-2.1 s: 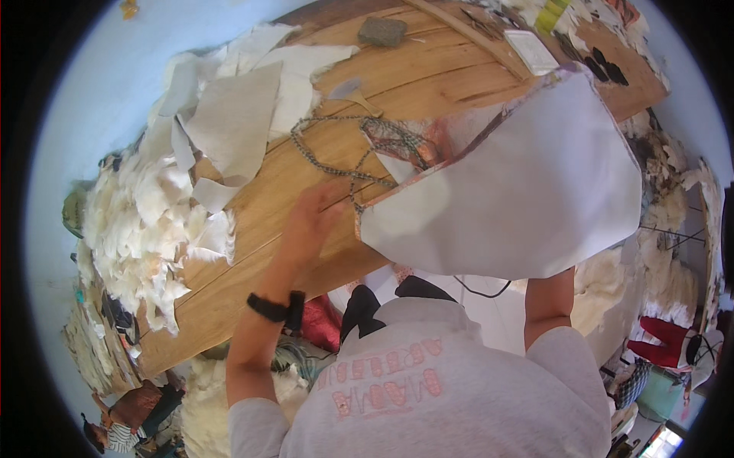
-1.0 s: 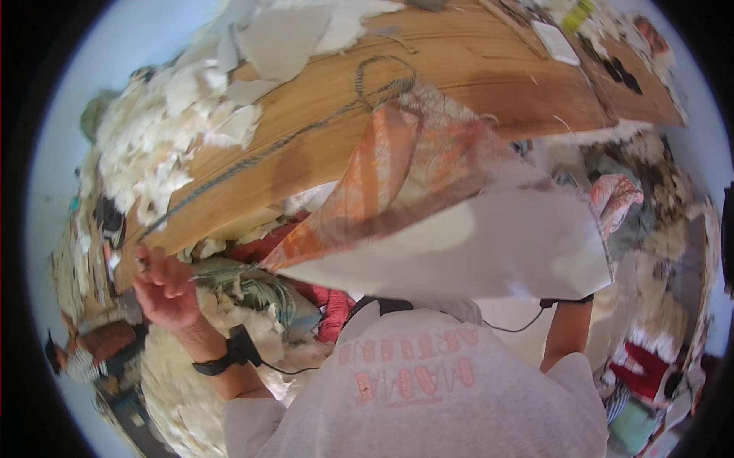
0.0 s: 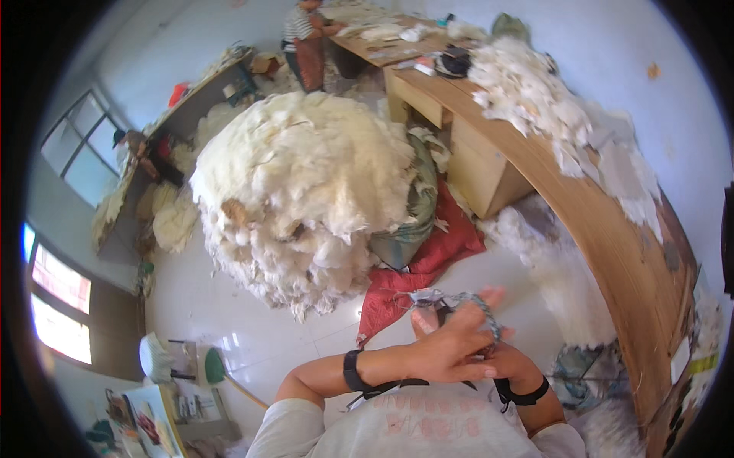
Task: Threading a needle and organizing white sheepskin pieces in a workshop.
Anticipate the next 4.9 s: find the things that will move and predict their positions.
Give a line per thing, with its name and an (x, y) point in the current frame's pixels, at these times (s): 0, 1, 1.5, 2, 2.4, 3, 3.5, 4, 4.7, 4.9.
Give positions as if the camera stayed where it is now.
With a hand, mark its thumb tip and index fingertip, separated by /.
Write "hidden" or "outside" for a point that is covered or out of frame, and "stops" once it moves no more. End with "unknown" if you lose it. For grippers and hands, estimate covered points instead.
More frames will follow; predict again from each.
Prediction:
orange and white patterned apron with checked straps: (436, 311) (265, 356) (334, 324) (365, 337) (354, 354) (345, 335) (309, 338) (321, 333) (363, 331) (374, 317)
left hand: (486, 365)/(503, 334) (215, 382)/(210, 373) (298, 332)/(283, 319) (382, 326)/(380, 318) (346, 326)/(356, 326) (289, 360)/(273, 343) (230, 371)/(202, 353) (225, 346)/(213, 334) (309, 285)/(320, 281) (297, 281)/(305, 286)
right hand: (475, 364)/(468, 340) (489, 242)/(475, 236) (457, 239)/(440, 259) (366, 307)/(369, 313) (343, 310)/(338, 304) (379, 218)/(380, 215) (370, 235)/(365, 230) (318, 246)/(321, 250) (312, 245)/(321, 239) (341, 226)/(359, 211)

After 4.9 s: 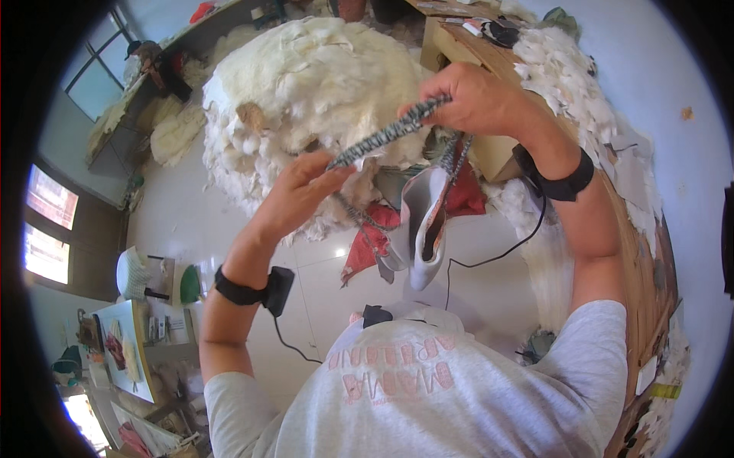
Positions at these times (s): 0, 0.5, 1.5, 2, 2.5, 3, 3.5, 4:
orange and white patterned apron with checked straps: (422, 227) (396, 228) (385, 147) (407, 191) (434, 211) (454, 196) (360, 300) (362, 308)
left hand: (343, 172)/(346, 182) (264, 158)/(270, 164) (139, 68)/(156, 35) (152, 111)/(169, 102) (188, 239)/(198, 221) outside outside/(234, 453) (206, 329)/(223, 370)
right hand: (417, 121)/(435, 116) (501, 91)/(512, 96) (590, 41)/(589, 51) (590, 48)/(574, 57) (667, 204)/(663, 195) (375, 184)/(409, 165) (609, 391)/(572, 371) (482, 344)/(472, 329)

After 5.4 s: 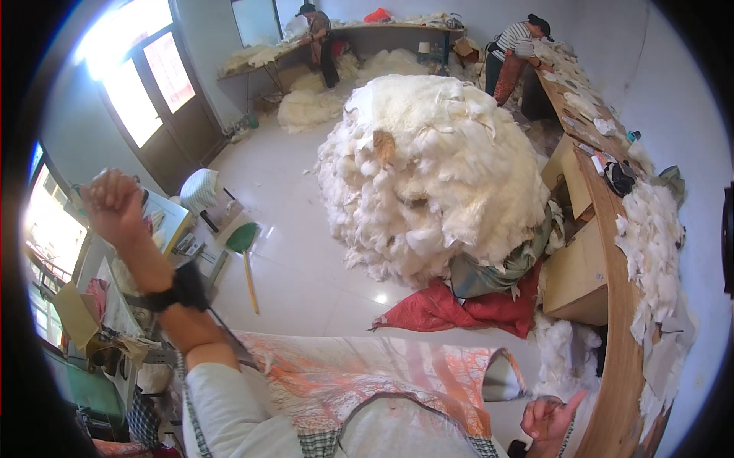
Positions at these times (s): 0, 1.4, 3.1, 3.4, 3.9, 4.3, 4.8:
orange and white patterned apron with checked straps: (373, 372) (403, 423) (416, 410) (385, 408) (386, 416) stops
left hand: (86, 185)/(98, 203) (409, 391)/(425, 381) (267, 313)/(288, 311) (385, 366)/(382, 369) (413, 343)/(420, 339) (488, 445)/(491, 449) (500, 426)/(502, 429)
right hand: (575, 408)/(542, 423) (497, 399)/(492, 391) outside/(565, 438) (443, 411)/(441, 406) outside/(507, 455) outside unknown

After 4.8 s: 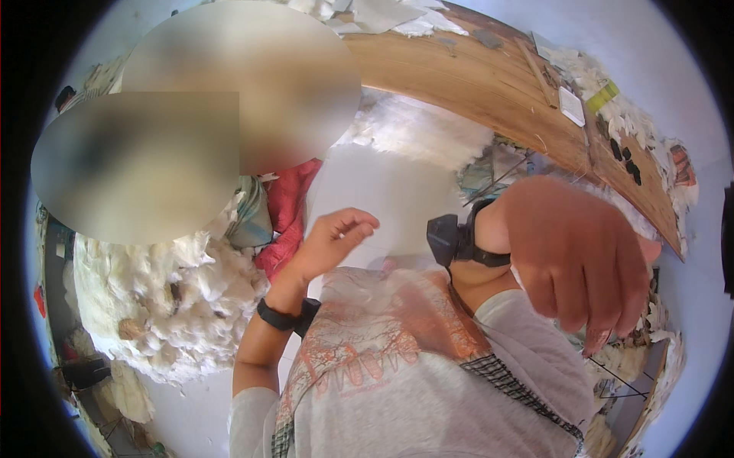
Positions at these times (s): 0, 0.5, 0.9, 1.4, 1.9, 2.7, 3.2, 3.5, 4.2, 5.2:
orange and white patterned apron with checked straps: (384, 326) (384, 326) (384, 326) (384, 326) (384, 326) (378, 337) (332, 300) stops
left hand: (367, 231)/(374, 226) (122, 316)/(110, 292) (122, 412)/(116, 414) (128, 410)/(127, 403) (241, 265)/(239, 265) (333, 302)/(334, 296) (339, 234)/(340, 230) (381, 174)/(384, 171) (361, 88)/(371, 76) (323, 147)/(324, 139)
right hand: (654, 273)/(620, 328) (620, 224)/(589, 294) (469, 236)/(415, 282) (332, 271)/(326, 257) (377, 232)/(376, 224) (412, 286)/(410, 285) (450, 305)/(447, 310) (437, 329)/(435, 332) (403, 346)/(401, 346) (534, 156)/(537, 154)

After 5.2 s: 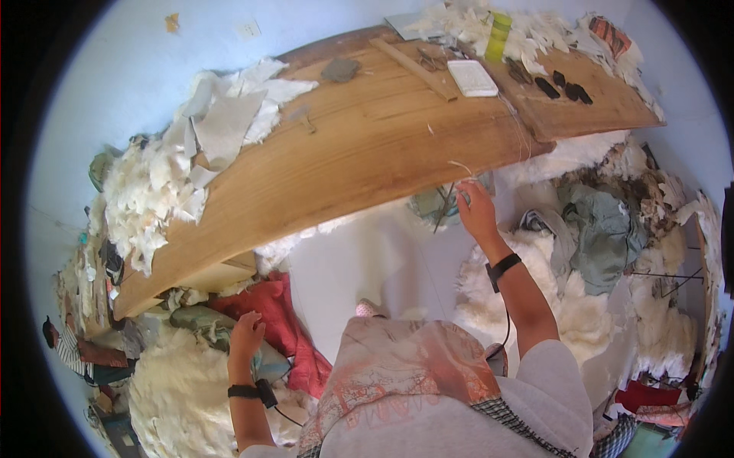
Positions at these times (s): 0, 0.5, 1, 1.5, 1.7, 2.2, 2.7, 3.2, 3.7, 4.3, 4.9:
long flat wooden stick: (415, 68) (415, 68) (415, 68) (400, 64) (409, 61) (396, 56) stops
left hand: (262, 326)/(259, 316) (248, 234)/(243, 222) (252, 228)/(246, 219) (250, 234)/(245, 226) (255, 234)/(248, 226) (249, 230)/(244, 224) (270, 201)/(263, 190) (259, 204)/(256, 202) (272, 219)/(270, 218) (268, 245)/(261, 237) (273, 251)/(260, 241)
right hand: (459, 196)/(461, 190) (479, 234)/(481, 221) (470, 151)/(472, 143) (428, 95)/(436, 90) (435, 90)/(438, 82) (384, 68)/(382, 67) (313, 54)/(301, 59) (320, 103)/(319, 112) (335, 146)/(340, 149) (407, 89)/(410, 84) (424, 95)/(427, 87)

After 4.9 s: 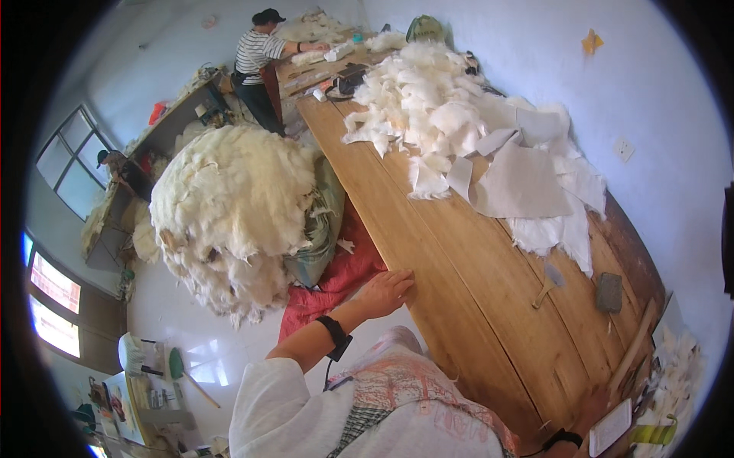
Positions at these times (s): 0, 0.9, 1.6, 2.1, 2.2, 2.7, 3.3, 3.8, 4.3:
left hand: (404, 300)/(411, 282) (389, 234)/(394, 211) (390, 231)/(397, 210) (389, 232)/(396, 211) (387, 232)/(394, 211) (388, 232)/(395, 209) (380, 157)/(391, 167) (411, 135)/(417, 139) (454, 188)/(458, 179)
right hand: (593, 390)/(602, 389) (550, 340)/(562, 345) (550, 334)/(559, 339) (535, 364)/(545, 376) (545, 360)/(557, 373) (551, 375)/(564, 378) (550, 384)/(564, 384) (561, 384)/(562, 388) (518, 280)/(530, 266)

